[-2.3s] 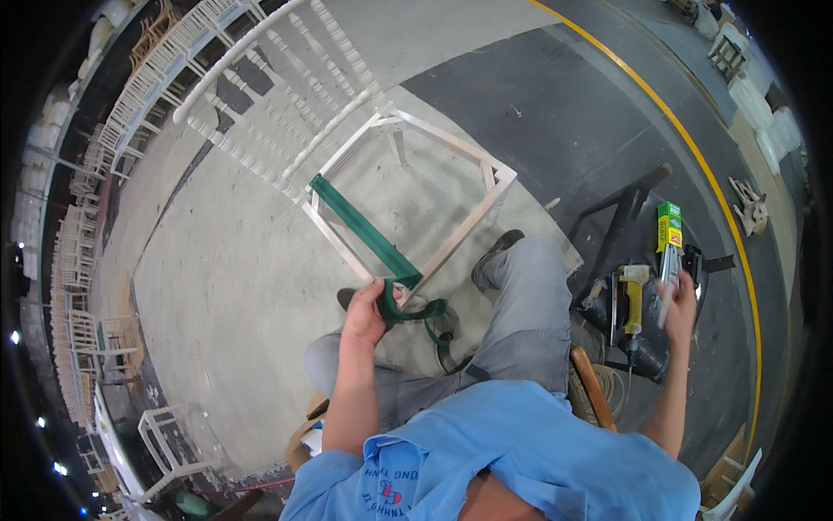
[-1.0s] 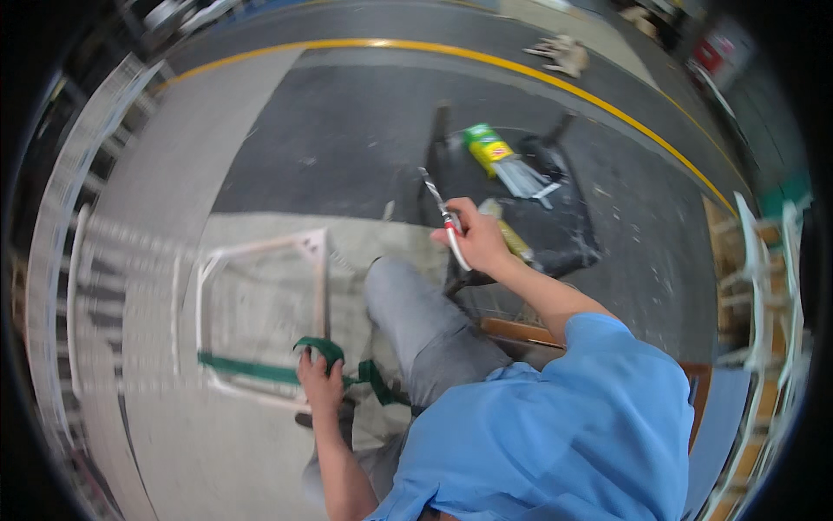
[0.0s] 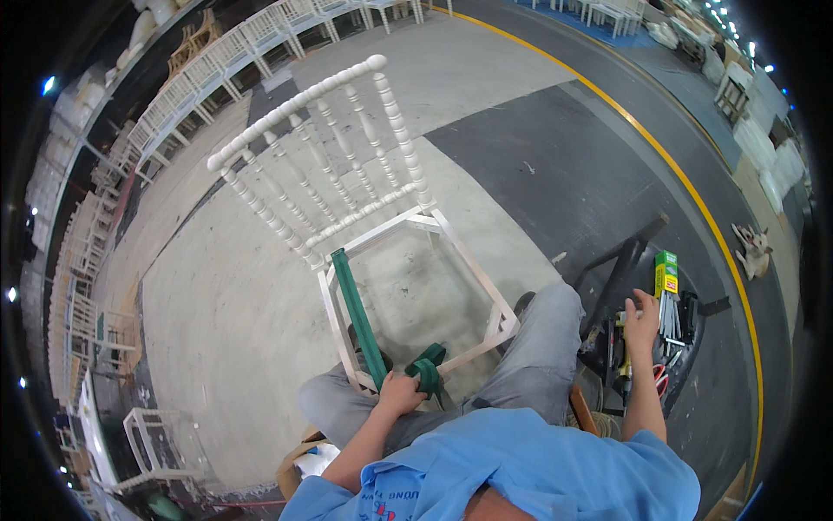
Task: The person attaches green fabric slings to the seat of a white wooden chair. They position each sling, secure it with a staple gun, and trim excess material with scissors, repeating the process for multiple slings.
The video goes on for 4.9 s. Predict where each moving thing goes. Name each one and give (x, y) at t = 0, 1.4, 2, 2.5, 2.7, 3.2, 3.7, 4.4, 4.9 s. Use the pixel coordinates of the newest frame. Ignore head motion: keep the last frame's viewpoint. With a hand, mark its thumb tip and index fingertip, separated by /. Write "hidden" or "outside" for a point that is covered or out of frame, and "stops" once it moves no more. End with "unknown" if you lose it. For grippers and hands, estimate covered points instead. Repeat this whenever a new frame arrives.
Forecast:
yellow pneumatic staple gun: (623, 354) (623, 354) (623, 354) (623, 354) (623, 354) (623, 354) (623, 354) (631, 343) (548, 237)
green fabric sling: (427, 367) (453, 337) (457, 316) (447, 282) (447, 282) (447, 284) (448, 287) (449, 291) (453, 281)
left hand: (426, 396)/(416, 390) (435, 321)/(438, 318) (436, 289)/(431, 284) (407, 220)/(405, 222) (405, 220)/(404, 223) (407, 227)/(403, 224) (414, 238)/(408, 223) (407, 240)/(406, 220) (417, 237)/(410, 216)
right hand: (629, 302)/(635, 292) (459, 316)/(455, 305) (458, 312)/(453, 292) (457, 283)/(459, 260) (428, 248)/(425, 228) (418, 233)/(414, 217) (439, 226)/(434, 213) (623, 347)/(636, 339) (529, 228)/(535, 225)

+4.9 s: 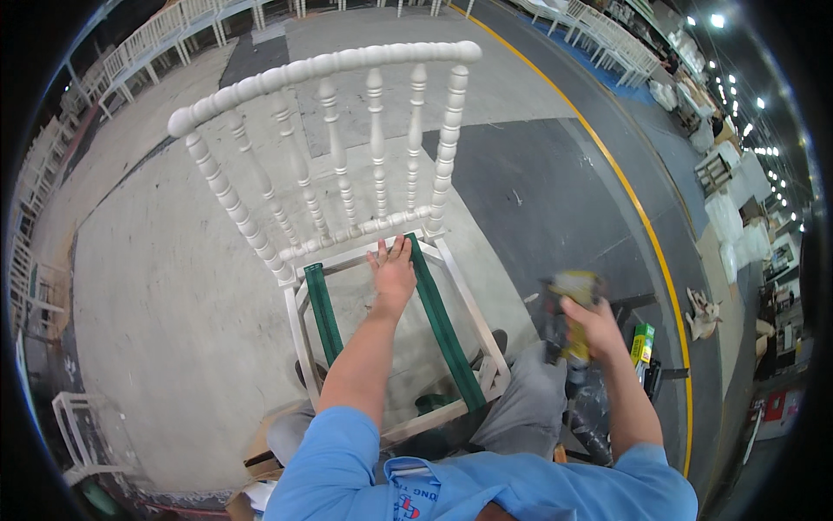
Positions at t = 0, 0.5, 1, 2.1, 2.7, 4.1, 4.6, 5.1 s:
yellow pneumatic staple gun: (573, 313) (440, 254) (435, 254) (429, 258) (447, 257) (608, 398) stops
green fabric sling: (442, 323) (447, 331) (446, 330) (452, 328) (444, 321) (412, 320) (421, 314) (411, 297)
left hand: (410, 265)/(406, 239) (414, 263)/(410, 238) (412, 263)/(408, 238) (421, 273)/(420, 276) (434, 287)/(435, 288) (431, 377)/(442, 373) (463, 407)/(469, 413) (453, 372)/(427, 360)
right hand: (563, 304)/(562, 297) (416, 238)/(423, 244) (415, 242)/(421, 249) (407, 245)/(414, 255) (426, 239)/(431, 246) (616, 375)/(622, 375) (442, 380)/(447, 383) (434, 384)/(440, 385)

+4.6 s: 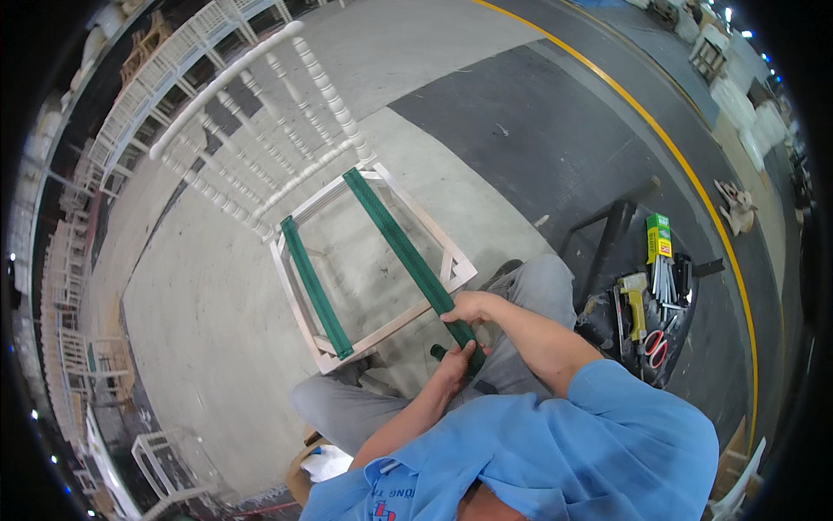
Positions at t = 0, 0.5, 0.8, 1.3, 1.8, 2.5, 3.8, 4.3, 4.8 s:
yellow pneumatic staple gun: (633, 306) (633, 306) (633, 306) (633, 306) (633, 306) (633, 306) (631, 303) (629, 282) (471, 292)
green fabric sling: (406, 254) (400, 243) (396, 241) (396, 239) (392, 243) (382, 268) (391, 244) (408, 241) (414, 232)
left hand: (471, 337)/(481, 343) (445, 301)/(420, 295) (449, 305)/(425, 306) (449, 303)/(425, 305) (446, 306)/(423, 305) (441, 309)/(447, 320) (428, 262)/(439, 264) (433, 264)/(447, 266) (442, 254)/(456, 256)
right hand: (442, 313)/(452, 316) (450, 323)/(458, 323) (454, 313)/(461, 317) (463, 298)/(440, 320) (453, 294)/(442, 288) (457, 292)/(447, 290) (633, 308)/(643, 300) (615, 282)/(623, 267) (454, 297)/(465, 295)

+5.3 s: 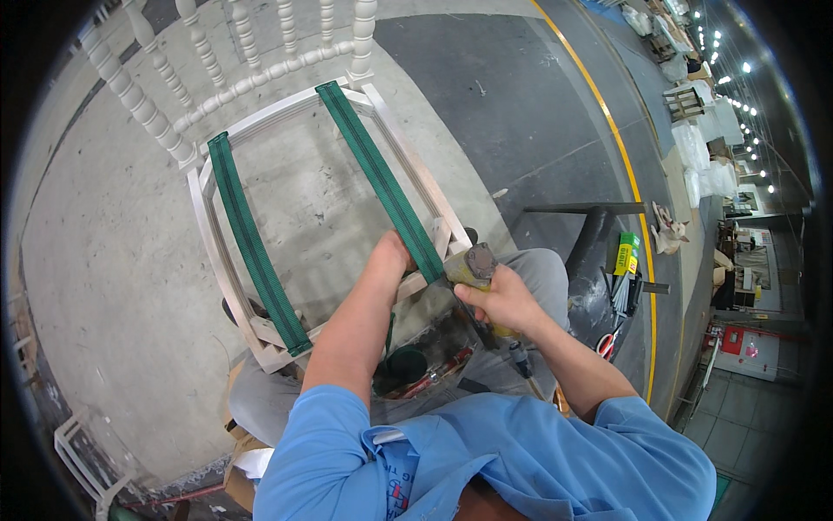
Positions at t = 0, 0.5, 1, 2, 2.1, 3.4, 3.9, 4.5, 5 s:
red and white scissors: (608, 344) (608, 344) (608, 344) (608, 344) (608, 344) (608, 344) (605, 342) (602, 339) (630, 327)
yellow pneumatic staple gun: (480, 287) (473, 289) (491, 290) (509, 293) (496, 284) (512, 282) (606, 307) stops
green fabric sling: (380, 178) (381, 180) (379, 178) (379, 179) (377, 177) (380, 175) (379, 188) (374, 186) (396, 188)
left hand: (418, 213)/(432, 220) (422, 210)/(436, 217) (423, 241)/(421, 252) (425, 276)/(432, 277) (414, 251)/(422, 255) (418, 246)/(423, 249) (422, 292)/(414, 278) (416, 283)/(402, 281) (420, 284)/(429, 282)
right hand: (457, 289)/(463, 283) (451, 295)/(455, 284) (469, 290)/(473, 284) (488, 288)/(486, 283) (472, 283)/(474, 278) (494, 280)/(492, 272) (609, 288)/(598, 293) (593, 342)/(609, 336) (617, 326)/(629, 305)

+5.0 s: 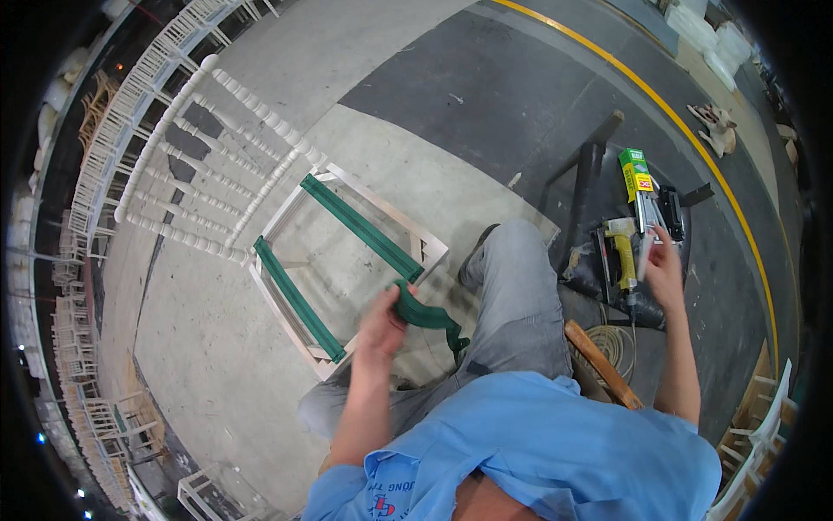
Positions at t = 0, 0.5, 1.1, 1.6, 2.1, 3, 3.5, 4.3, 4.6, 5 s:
red and white scissors: (647, 253) (450, 249) (483, 202) (659, 288) (658, 281) stops
green fabric sling: hidden hidden (381, 324) (399, 325) (419, 323) (376, 321) (403, 301) (409, 342) (406, 348) (395, 327)
left hand: (395, 287)/(408, 284) (368, 269)/(378, 270) (345, 295)/(349, 293) (380, 302)/(373, 307) (408, 308)/(406, 316) (348, 310)/(348, 310) (402, 303)/(404, 307) (381, 323)/(387, 322) (381, 331)/(384, 331) (370, 310)/(361, 307)
right hand: (637, 259)/(648, 228) (465, 264)/(446, 242) (480, 219)/(475, 192) (654, 282)/(671, 281) (573, 225)/(573, 213) (431, 342)/(417, 329) (395, 290)/(400, 294) (399, 321)/(389, 310) (395, 327)/(385, 320) (376, 297)/(370, 292)

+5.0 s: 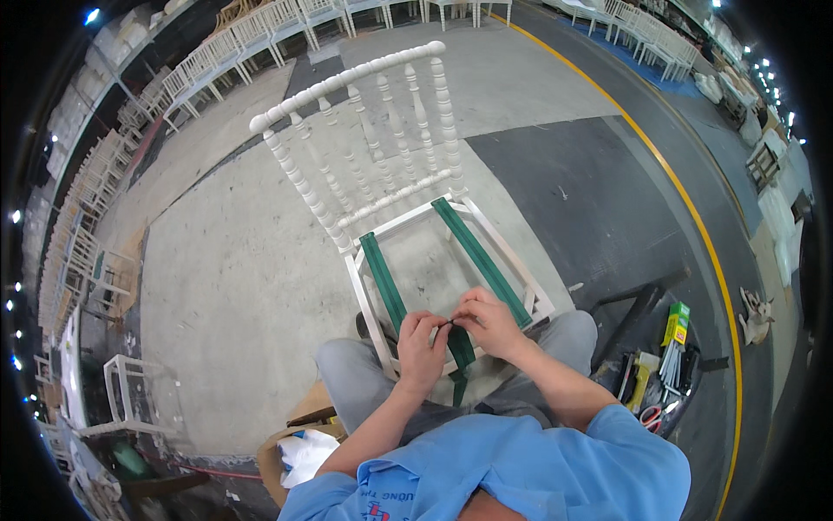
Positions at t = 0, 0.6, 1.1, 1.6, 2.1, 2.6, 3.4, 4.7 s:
yellow pneumatic staple gun: (639, 379) (639, 379) (639, 379) (639, 379) (644, 381) (597, 253) (426, 220) (416, 223)
green fabric sling: (459, 349) (443, 291) (439, 295) (440, 297) (442, 296) (443, 294) (443, 296) (451, 303)
left hand: (447, 325)/(441, 319) (408, 249)/(401, 235) (415, 244)/(403, 223) (417, 244)/(405, 224) (418, 244)/(406, 222) (419, 248)/(407, 223) (421, 250)/(408, 221) (423, 247)/(423, 252)
right hand: (459, 317)/(457, 311) (411, 222)/(413, 222) (407, 219)/(412, 216) (634, 323)/(638, 326) (638, 392)/(647, 386) (597, 265)/(605, 252) (413, 222)/(419, 222) (404, 225)/(412, 229)

